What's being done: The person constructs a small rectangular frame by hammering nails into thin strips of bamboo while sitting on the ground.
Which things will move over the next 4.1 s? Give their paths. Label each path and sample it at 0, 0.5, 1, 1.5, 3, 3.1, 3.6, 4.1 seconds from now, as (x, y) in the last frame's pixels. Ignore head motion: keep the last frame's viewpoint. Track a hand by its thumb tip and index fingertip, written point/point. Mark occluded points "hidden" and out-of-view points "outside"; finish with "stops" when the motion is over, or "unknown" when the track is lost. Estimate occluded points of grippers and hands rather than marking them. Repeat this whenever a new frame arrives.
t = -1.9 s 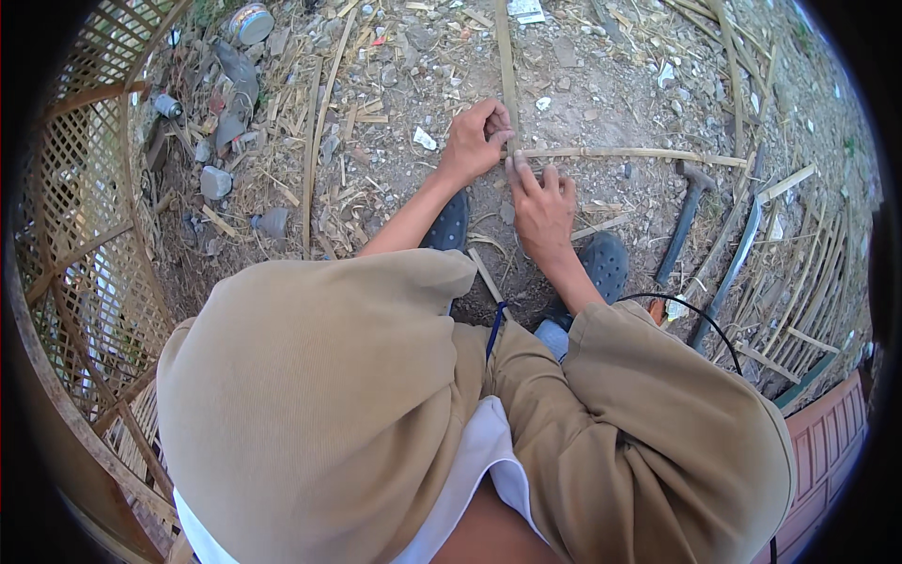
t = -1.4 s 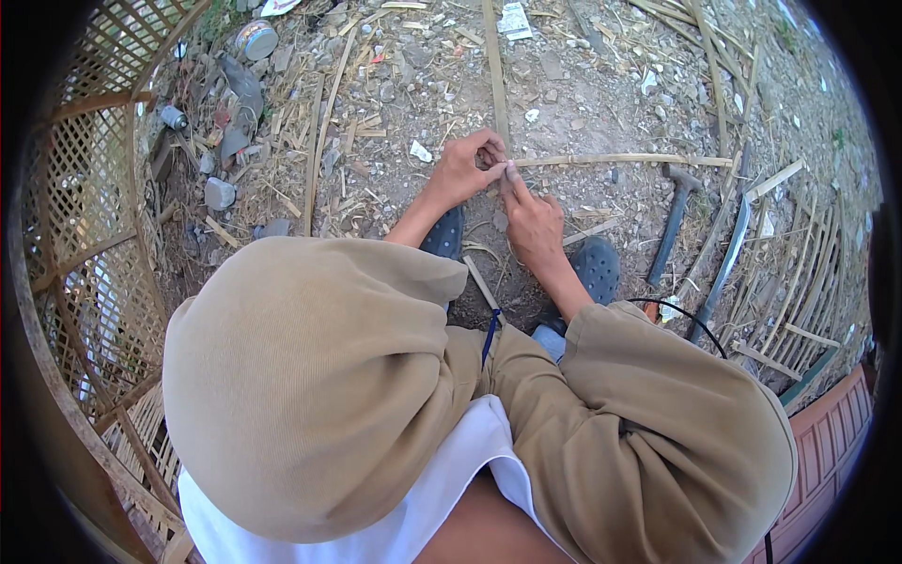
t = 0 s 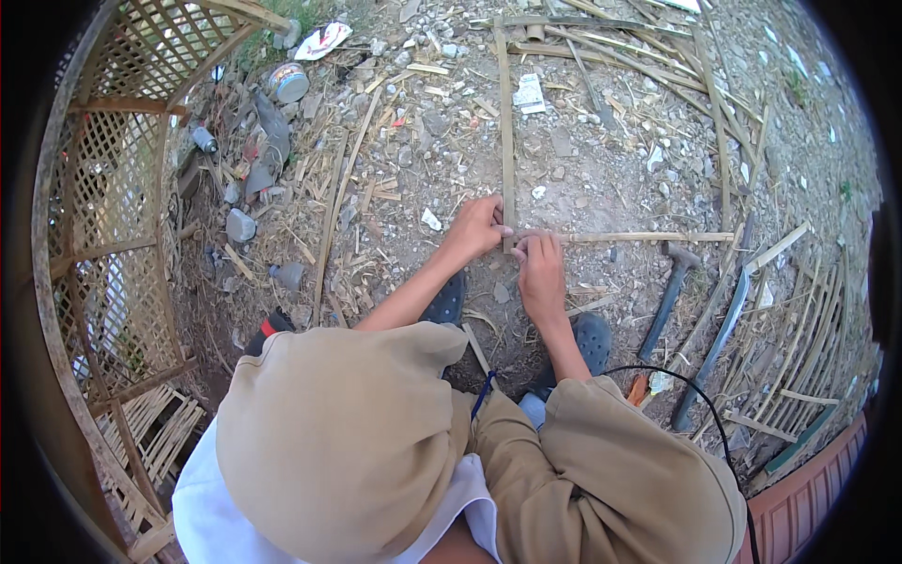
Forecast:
wide flat bamboo strip: (506, 130) (489, 129) (494, 136) (498, 143) (480, 135) (480, 134) (485, 132) (484, 148)
narrow pale bamboo strip: (630, 237) (629, 239) (624, 244) stops
left hand: (510, 232)/(504, 219) (488, 226)/(488, 208) (491, 228)/(490, 214) (497, 244)/(499, 240) (480, 218)/(484, 198) (484, 218)/(493, 198) (487, 226)/(497, 209) (488, 235)/(498, 216)
right hand: (520, 250)/(525, 246) (514, 247)/(519, 241) (528, 245)/(532, 242) (530, 248)/(535, 244) (492, 294)/(491, 281) (493, 294)/(493, 281) (508, 301)/(501, 282) (514, 308)/(516, 299)

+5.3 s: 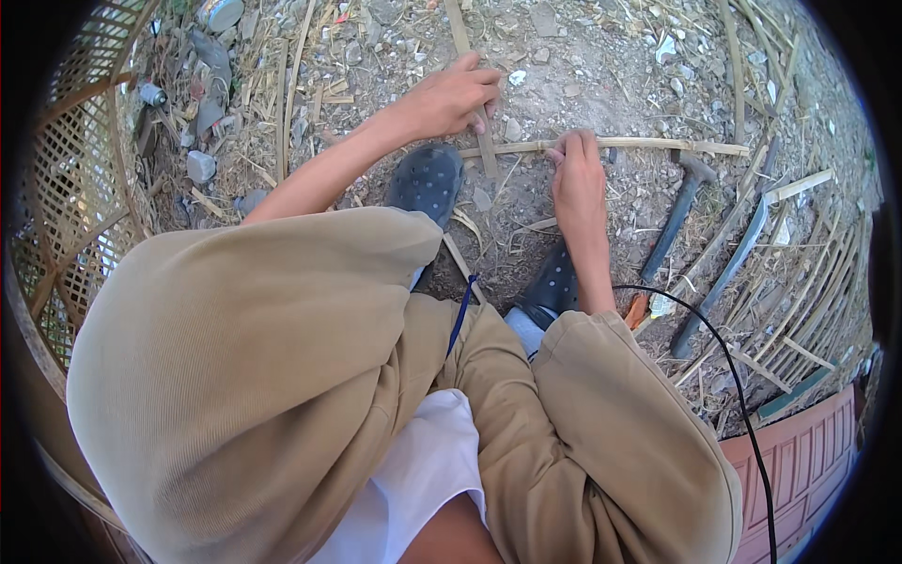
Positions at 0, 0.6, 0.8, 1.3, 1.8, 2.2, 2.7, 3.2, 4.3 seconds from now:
wide flat bamboo strip: (461, 37) (466, 28) (470, 26) (467, 27) (469, 32) (471, 34) (468, 28) (475, 43) (441, 82)
narrow pale bamboo strip: (617, 141) (623, 117) (627, 118) (616, 122) (614, 122) (613, 122) (616, 121) (613, 123) (572, 130)
left hand: (479, 121)/(483, 107) (492, 112)/(496, 95) (494, 112)/(497, 93) (486, 116)/(494, 112) (494, 143)/(500, 133) (497, 149)/(511, 137) (495, 140)/(506, 134) (500, 140)/(511, 135) (268, 290)/(267, 281)
right hand: (567, 155)/(566, 145) (577, 130)/(583, 126) (579, 131)/(588, 128) (509, 148)/(513, 143) (515, 155)/(521, 144) (511, 155)/(516, 139) (504, 149)/(509, 139) (519, 153)/(520, 144) (800, 322)/(796, 313)

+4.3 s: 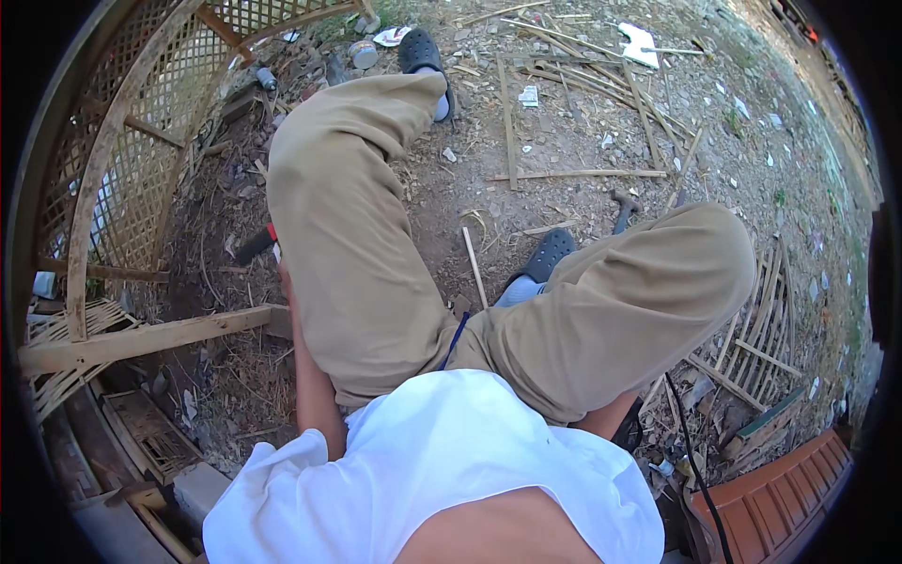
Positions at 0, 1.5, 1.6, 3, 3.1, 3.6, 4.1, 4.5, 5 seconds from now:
wide flat bamboo strip: (507, 120) (507, 120) (507, 120) (507, 120) (507, 120) (507, 120) (507, 120) (515, 135) (519, 151)
bunch of long thin bamboo strips: hidden (393, 115) (409, 112) (346, 238) (333, 266) (317, 290) (308, 270) stops
left hand: (307, 235)/(307, 232) (419, 113)/(412, 91) (434, 114)/(424, 97) (360, 295)/(358, 302) (360, 321)/(359, 329) (327, 343)/(307, 341) (508, 152)/(499, 147) (523, 188)/(513, 178) (522, 187)/(513, 172)
right hand: (727, 252)/(724, 256) (483, 230)/(495, 225) (496, 227)/(508, 221) (513, 235)/(527, 233) (509, 231)/(522, 231) (566, 189)/(573, 194) (571, 175)/(578, 184) (532, 199)/(534, 197) (543, 192)/(545, 190)

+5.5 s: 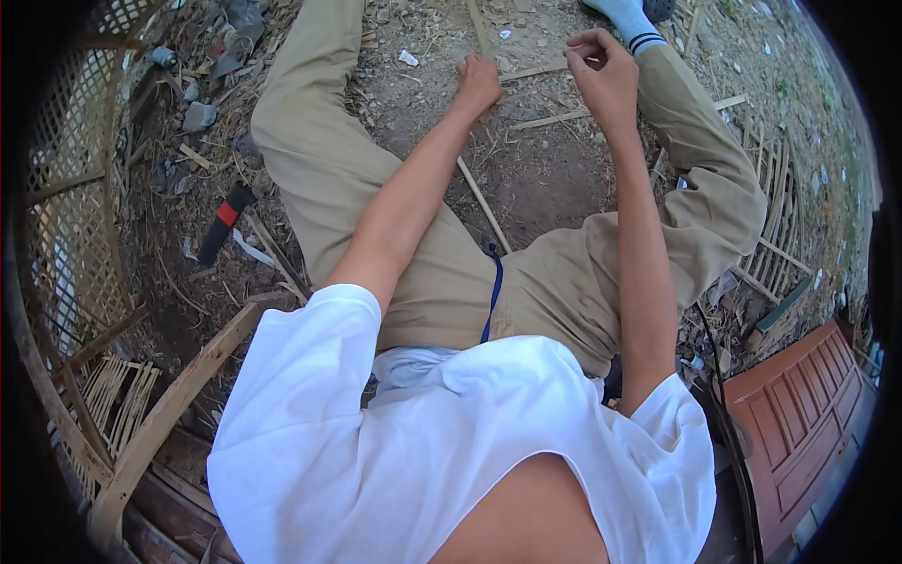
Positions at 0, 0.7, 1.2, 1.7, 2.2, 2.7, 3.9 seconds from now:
wide flat bamboo strip: (475, 14) (478, 11) (492, 22) (509, 39) (501, 43) (501, 47) (495, 26)
narrow pale bamboo strip: (557, 68) (567, 74) (599, 70) stops
left hand: (492, 83)/(481, 67) (512, 89)/(500, 76) (531, 90)/(513, 82) (544, 106)/(528, 97) (527, 105)/(512, 100) (526, 106)/(510, 102) (525, 96)/(515, 75)
right hand: (566, 47)/(567, 39) (623, 2)/outside (658, 120)/(651, 112) (562, 108)/(566, 101) (549, 115)/(550, 110) (545, 116)/(546, 110) (533, 108)/(538, 100)

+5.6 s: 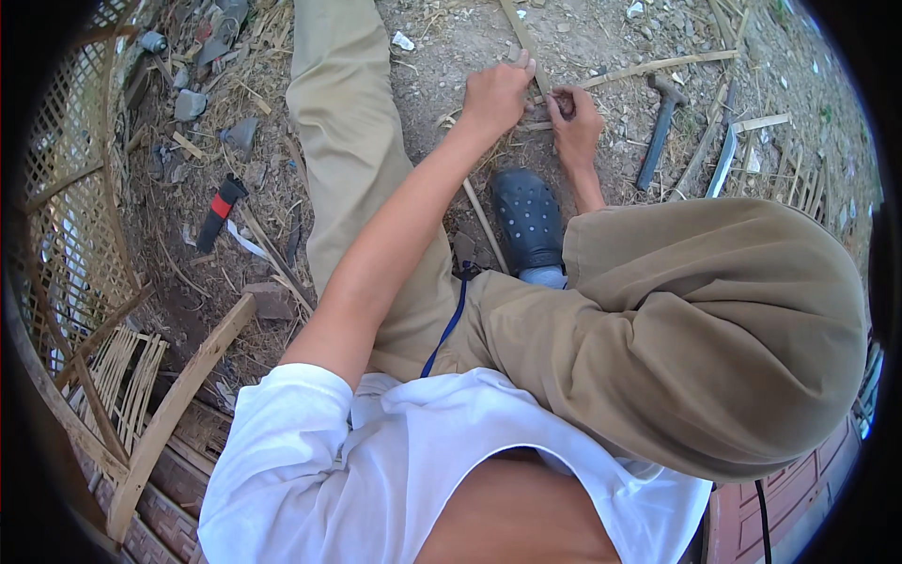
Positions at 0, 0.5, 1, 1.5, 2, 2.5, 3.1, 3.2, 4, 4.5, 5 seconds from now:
wide flat bamboo strip: (513, 17) (534, 24) (559, 41) (534, 38) (526, 22) outside outside outside outside stops
left hand: (525, 96)/(528, 68) (547, 98)/(550, 84) (503, 68)/(499, 62) (279, 282)/(282, 271) (285, 336)/(287, 308) (276, 222)/(286, 204) (398, 64)/(397, 70) (389, 93)/(386, 98) (558, 113)/(557, 106) (549, 101)/(550, 94) (550, 105)/(545, 101)
right hand: (550, 99)/(557, 90) (549, 103)/(558, 91) (541, 100)/(557, 92) (531, 91)/(543, 87) (542, 90)/(551, 83) (542, 105)/(553, 97) (537, 118)/(550, 109) (538, 116)/(552, 107) (626, 136)/(632, 137) (637, 149)/(657, 143) (638, 154)/(659, 147)

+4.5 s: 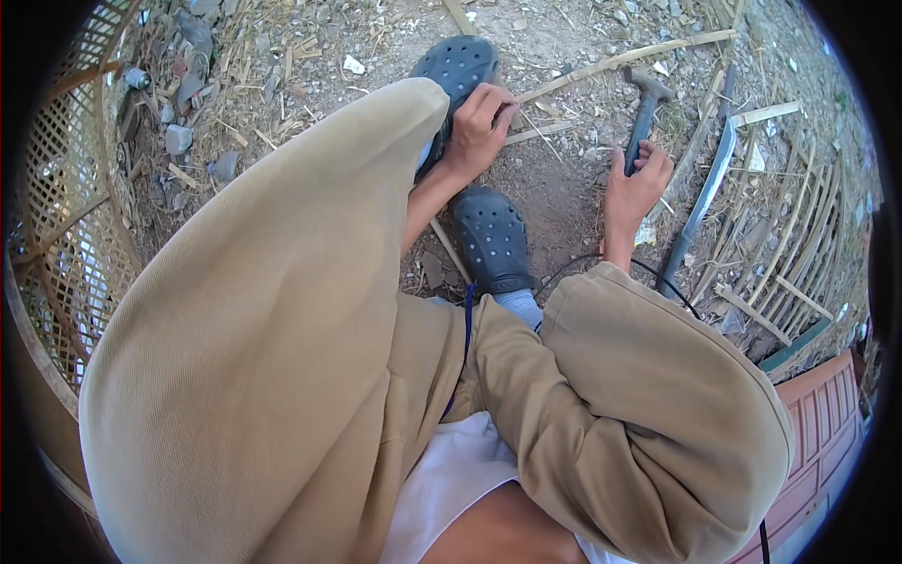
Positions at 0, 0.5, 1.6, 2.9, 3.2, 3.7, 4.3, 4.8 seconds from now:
hammer with dark handle: (641, 124) (642, 127) (644, 128) (628, 135) (610, 140) (552, 138) (540, 142) (541, 147)
right hand: (619, 150)/(642, 143) (622, 155)/(647, 145) (624, 148)/(647, 144) (627, 143)/(622, 144) (591, 156)/(592, 158) (542, 174)/(560, 178) (538, 179)/(554, 173) (539, 183)/(554, 174)

